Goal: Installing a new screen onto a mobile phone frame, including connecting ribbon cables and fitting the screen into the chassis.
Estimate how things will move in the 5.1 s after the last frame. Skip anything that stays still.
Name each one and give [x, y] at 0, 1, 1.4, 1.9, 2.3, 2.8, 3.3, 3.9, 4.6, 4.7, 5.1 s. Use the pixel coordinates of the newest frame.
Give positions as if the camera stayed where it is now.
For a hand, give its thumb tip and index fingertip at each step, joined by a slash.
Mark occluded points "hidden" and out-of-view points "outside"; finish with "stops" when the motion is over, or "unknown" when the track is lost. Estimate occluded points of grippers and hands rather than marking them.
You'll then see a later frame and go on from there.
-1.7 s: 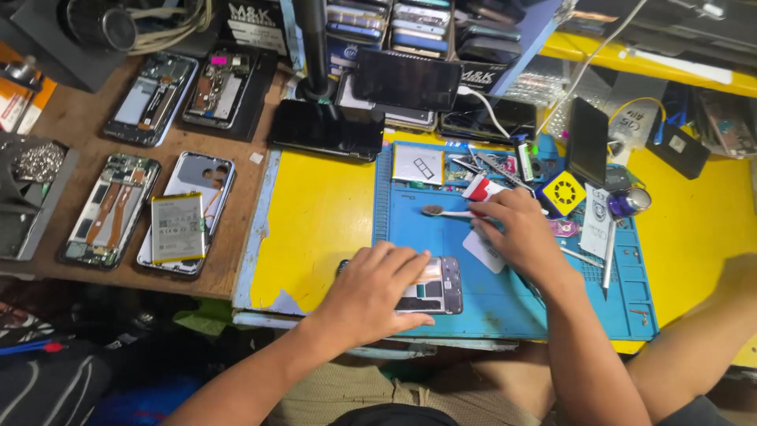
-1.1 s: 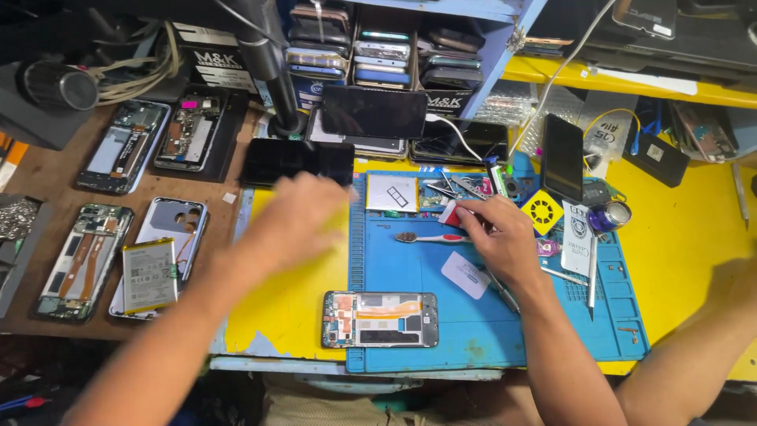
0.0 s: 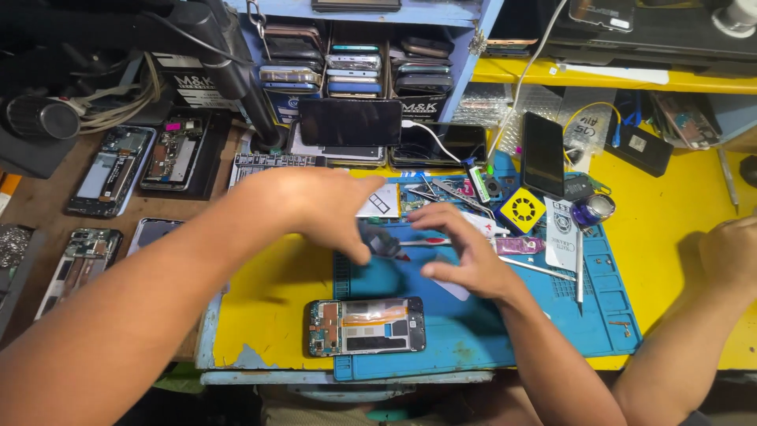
black replacement screen with ribbon cable: [373, 237] [470, 185] [450, 210] [412, 246] [410, 245] [412, 247] [418, 252] [415, 252] [441, 229] [453, 219] [467, 217]
left hand: [367, 255]/[378, 185] [401, 201]/[405, 219] [373, 190]/[389, 188] [370, 198]/[384, 220] [370, 200]/[381, 216] [377, 202]/[385, 214] [379, 200]/[387, 207] [377, 199]/[384, 202] [355, 196]/[362, 188] [384, 248]/[387, 233] [420, 344]/[414, 294]
right hand: [419, 272]/[411, 227] [526, 188]/[446, 199] [498, 208]/[432, 220] [450, 229]/[397, 260] [444, 220]/[394, 258] [440, 228]/[397, 259] [440, 225]/[398, 258] [442, 220]/[396, 258] [476, 215]/[420, 221] [495, 207]/[429, 216] [516, 218]/[437, 218]

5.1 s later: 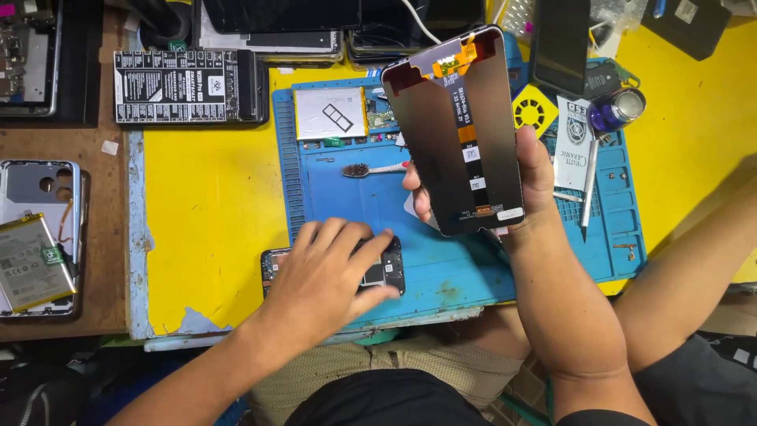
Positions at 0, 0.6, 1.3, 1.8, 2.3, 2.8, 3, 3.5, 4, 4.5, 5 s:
phone frame with exposed circuit board: [334, 271] [334, 271] [348, 271] [364, 207] [371, 213] [363, 243] [368, 248] [372, 257] [372, 261] [389, 289] [399, 307]
black replacement screen with ribbon cable: [457, 133] [482, 112] [508, 132] [450, 169] [423, 201] [401, 241] [395, 245] [396, 254] [399, 257] [415, 285] [408, 312]
left hand: [397, 294]/[387, 236] [342, 167]/[332, 156] [403, 316]/[399, 218] [354, 276]/[344, 131] [372, 279]/[352, 148] [372, 309]/[366, 179] [377, 313]/[381, 190] [379, 320]/[384, 198] [377, 324]/[388, 201] [376, 359]/[399, 237] [367, 347]/[354, 267]
right hand: [530, 133]/[415, 136] [560, 109]/[446, 101] [557, 174]/[438, 104] [422, 269]/[428, 131] [411, 273]/[431, 146] [409, 287]/[415, 202] [408, 289]/[411, 213] [414, 295]/[413, 222] [413, 298]/[412, 228] [421, 311]/[425, 259] [420, 329]/[408, 303]

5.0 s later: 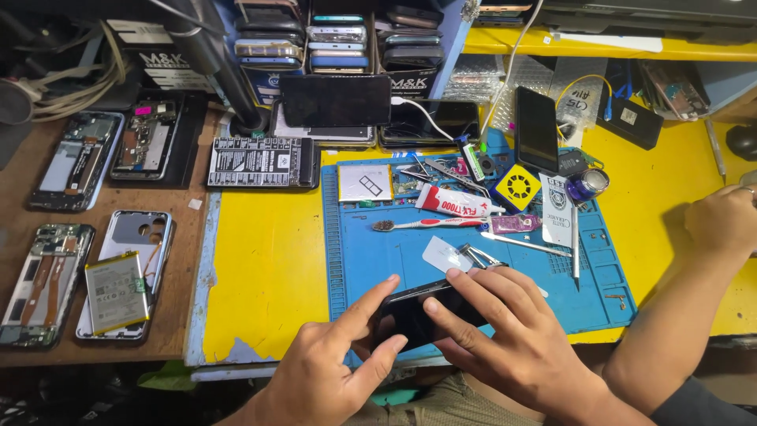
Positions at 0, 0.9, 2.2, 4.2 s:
phone frame with exposed circuit board: [423, 312] [426, 337] [408, 310] [395, 375]
black replacement screen with ribbon cable: [431, 317] [428, 342] [411, 308] [396, 379]
left hand: [398, 347]/[391, 279] [393, 371]/[398, 320] [361, 349]/[357, 315] [325, 410]/[334, 364]
right hand: [439, 338]/[431, 307] [460, 364]/[421, 337] outside/[365, 345] [474, 379]/[474, 322]

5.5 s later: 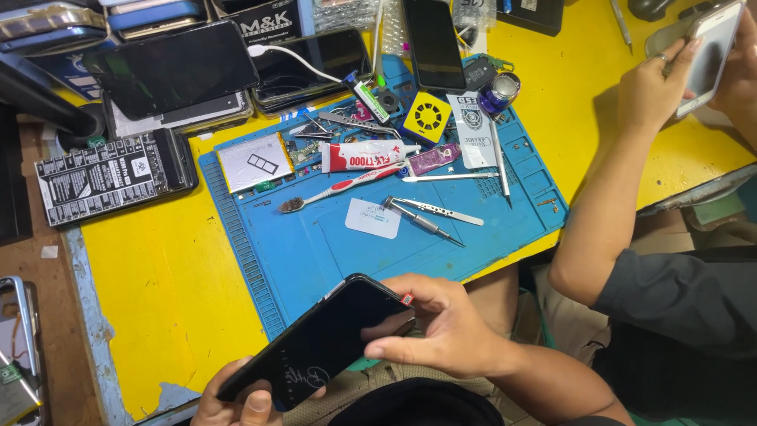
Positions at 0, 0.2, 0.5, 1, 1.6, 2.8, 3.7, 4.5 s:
phone frame with exposed circuit board: [315, 344] [316, 339] [316, 341] [315, 348] [316, 346] [331, 308] [355, 285] [367, 313]
black replacement screen with ribbon cable: [317, 343] [318, 338] [318, 340] [317, 347] [319, 345] [330, 307] hidden hidden
left hand: [262, 392]/[253, 360] [263, 390]/[255, 357] [261, 392]/[251, 359] [270, 387]/[245, 377] [269, 396]/[254, 368] [289, 358]/[282, 325] [353, 375]/[371, 333] [383, 423]/[377, 355]
right hand: [373, 350]/[365, 301] [382, 316]/[399, 326] [382, 324]/[369, 310] [392, 317]/[390, 326] [412, 295]/[374, 297] [345, 347]/[332, 271] [374, 300]/[361, 258] [374, 319]/[356, 294]

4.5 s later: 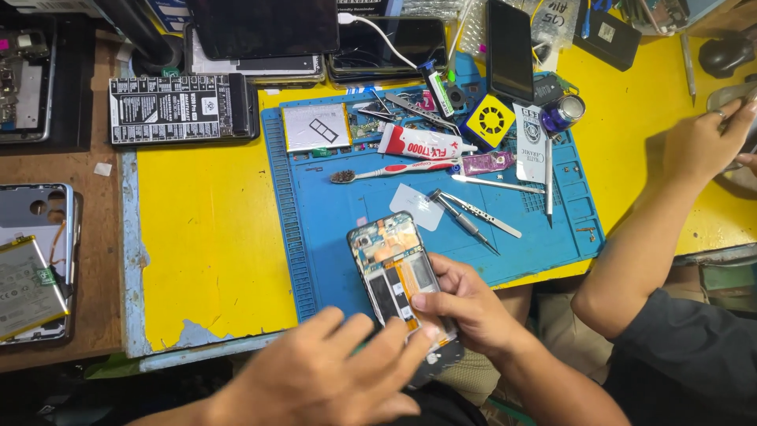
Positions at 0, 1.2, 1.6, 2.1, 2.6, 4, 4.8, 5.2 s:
phone frame with exposed circuit board: [405, 296] [374, 296] [368, 297] [370, 299] [378, 297] [382, 296] stops
left hand: [419, 400]/[427, 334] [330, 315]/[336, 305] [333, 313]/[337, 306] [339, 318]/[341, 319] [350, 314]/[353, 310] [354, 303]/[357, 307] stops
right hand: [413, 302]/[395, 276] [373, 281]/[358, 268] [352, 304]/[332, 300] [353, 304]/[347, 308] [387, 291]/[382, 299] [385, 316]/[378, 304] stops

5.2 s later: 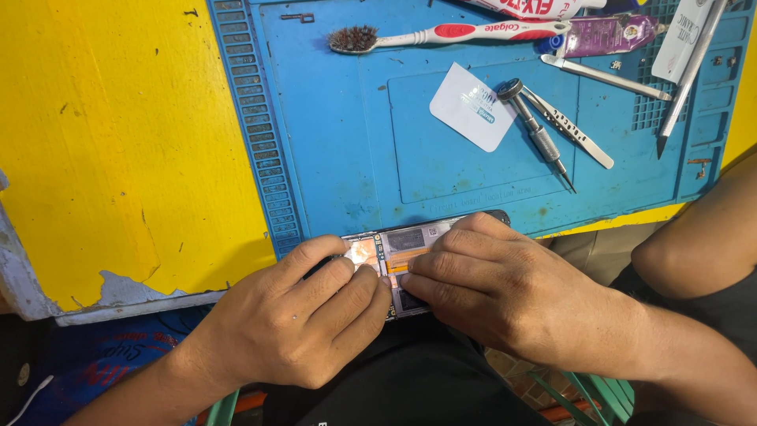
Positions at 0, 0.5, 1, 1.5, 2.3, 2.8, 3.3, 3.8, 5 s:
phone frame with exposed circuit board: [416, 266] [416, 266] [418, 264] [421, 270] [454, 202] [442, 49] [406, 72] [406, 75] outside
left hand: [379, 285]/[377, 283] [377, 293]/[378, 287] [378, 286]/[377, 289] [379, 307]/[383, 290] [336, 159]/[394, 169] [460, 4]/outside [416, 21]/outside [420, 4]/outside [448, 61]/[444, 48]
right hand: [419, 295]/[403, 280] [418, 324]/[410, 280] [422, 324]/[409, 276] [426, 326]/[414, 271] [424, 129]/[444, 99] outside outside outside outside

